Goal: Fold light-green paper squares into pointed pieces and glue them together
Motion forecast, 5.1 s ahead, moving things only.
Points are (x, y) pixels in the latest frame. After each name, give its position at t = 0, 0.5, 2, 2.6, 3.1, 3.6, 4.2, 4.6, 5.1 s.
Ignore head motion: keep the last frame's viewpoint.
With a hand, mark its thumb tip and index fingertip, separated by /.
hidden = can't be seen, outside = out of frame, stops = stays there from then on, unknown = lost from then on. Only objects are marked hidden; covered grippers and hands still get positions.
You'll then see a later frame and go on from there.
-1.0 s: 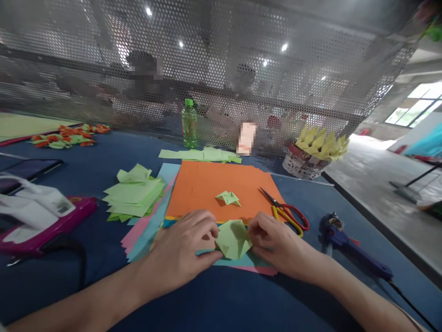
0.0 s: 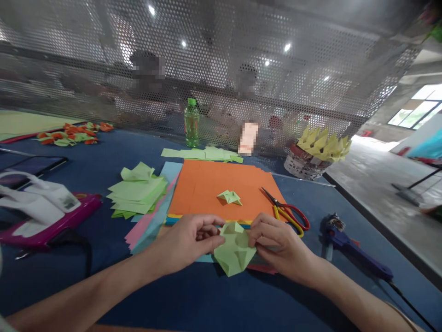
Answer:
light-green creased paper piece: (233, 248) (232, 245) (227, 230) (227, 230) (228, 230) (229, 233) (229, 235) stops
left hand: (227, 237)/(228, 230) (224, 230)/(226, 223) (215, 234)/(223, 217) (215, 235)/(223, 217) (214, 237)/(223, 218) (221, 232)/(224, 218) (214, 233)/(225, 235) (208, 246)/(235, 253) (204, 247)/(233, 260)
right hand: (260, 245)/(251, 250) (263, 252)/(244, 244) (236, 239)/(237, 241) (237, 240)/(238, 242) (237, 256)/(233, 235) (232, 254)/(234, 254) (242, 261)/(237, 264) (259, 235)/(234, 223) (260, 230)/(248, 237)

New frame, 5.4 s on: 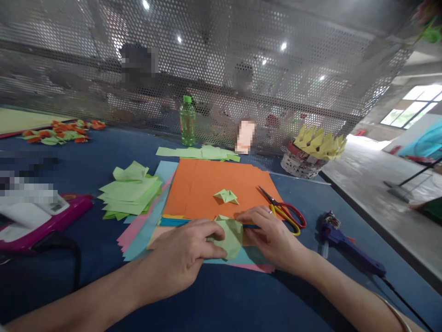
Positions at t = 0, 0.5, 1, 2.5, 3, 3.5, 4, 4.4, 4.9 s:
left hand: (198, 252)/(228, 261) (207, 232)/(225, 232) (206, 224)/(217, 225) (222, 202)/(221, 196) (223, 203)/(225, 198) (225, 202)/(223, 198) (226, 201)/(221, 197) (226, 200)/(220, 199) (229, 205)/(220, 200)
right hand: (252, 230)/(237, 222) (250, 227)/(238, 225) (252, 227)/(242, 227) (246, 208)/(233, 199) (233, 207)/(235, 198) (238, 205)/(237, 204) (241, 197)/(244, 202) (244, 195)/(245, 199) (244, 195)/(247, 199)

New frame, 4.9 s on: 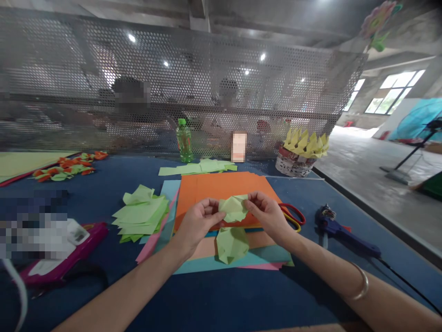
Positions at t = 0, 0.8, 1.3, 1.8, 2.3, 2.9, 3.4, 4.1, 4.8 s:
small light-green folded paper piece: (233, 208) (231, 207) (229, 204) (226, 202) (230, 203) (232, 204) (228, 202) (229, 211) (231, 211)
left hand: (232, 212)/(223, 209) (229, 211)/(219, 208) (228, 206)/(223, 208) (223, 204)/(213, 210) (227, 207)/(216, 212) (232, 212)/(220, 214) (222, 203)/(214, 206) (221, 214)/(219, 201) (220, 214)/(229, 215)
right hand: (244, 201)/(247, 205) (234, 220)/(231, 207) (238, 215)/(240, 199) (241, 207)/(251, 220) (235, 213)/(240, 229) (239, 208)/(243, 222) (244, 207)/(247, 219) (245, 216)/(249, 224) (244, 214)/(250, 224)

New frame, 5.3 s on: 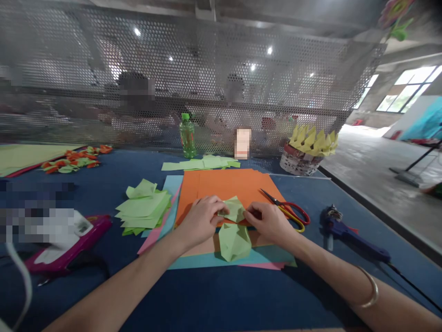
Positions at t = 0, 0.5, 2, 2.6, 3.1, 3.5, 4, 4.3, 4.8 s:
left hand: (221, 215)/(229, 218) (227, 212)/(228, 218) (228, 207)/(229, 216) (224, 210)/(231, 215) (233, 227)/(232, 232) (232, 224)/(237, 213) (222, 216)/(228, 225) (222, 213)/(229, 223) (218, 205)/(224, 213)
right hand: (247, 213)/(250, 221) (246, 213)/(250, 221) (248, 212)/(251, 221) (250, 210)/(252, 218) (250, 211)/(253, 218) (251, 212)/(253, 219) (251, 204)/(246, 204) (249, 199)/(248, 198) (250, 203)/(253, 213)

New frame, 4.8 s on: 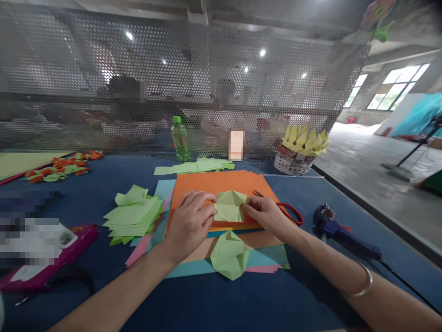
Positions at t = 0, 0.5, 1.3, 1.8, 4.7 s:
light-green creased paper piece: (229, 255) (229, 255) (216, 232) (136, 195) (130, 187)
left hand: (209, 209)/(216, 218) (205, 214)/(220, 203) (207, 219)/(209, 211) (145, 193)/(131, 186) (132, 208)/(132, 212)
right hand: (243, 206)/(246, 216) (242, 206)/(249, 216) (242, 206)/(247, 216) (242, 206)/(245, 215) (242, 204)/(240, 204)

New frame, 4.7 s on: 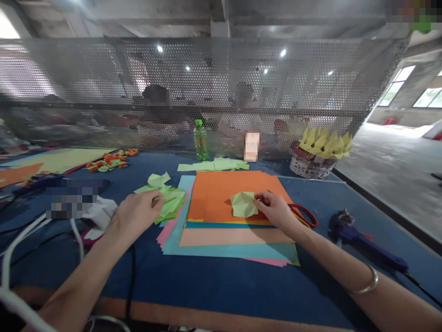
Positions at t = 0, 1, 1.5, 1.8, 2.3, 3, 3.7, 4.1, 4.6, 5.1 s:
small light-green folded paper piece: (244, 205) (244, 199) (240, 205) (238, 205) (237, 204) (239, 200) (239, 200) (236, 198) (239, 203) (240, 206)
flat light-green paper square: (164, 197) (245, 240) (239, 240) (239, 241) (239, 241) (236, 238) (239, 240) stops
left hand: (162, 195)/(162, 199) (258, 241)/(250, 230) (238, 224)/(242, 214) (239, 228)/(241, 215) (241, 226)/(243, 212) (229, 214)/(240, 208) (226, 253)/(246, 240) (237, 229)/(243, 205) (240, 223)/(238, 215) (241, 227)/(236, 205)
right hand: (255, 201)/(253, 202) (255, 197)/(254, 194) (256, 203)/(252, 197) (250, 207)/(243, 205) (251, 211)/(243, 206) (254, 239)/(249, 240) (255, 225)/(247, 220) (250, 202)/(240, 202) (249, 210)/(243, 197) (250, 214)/(243, 199)

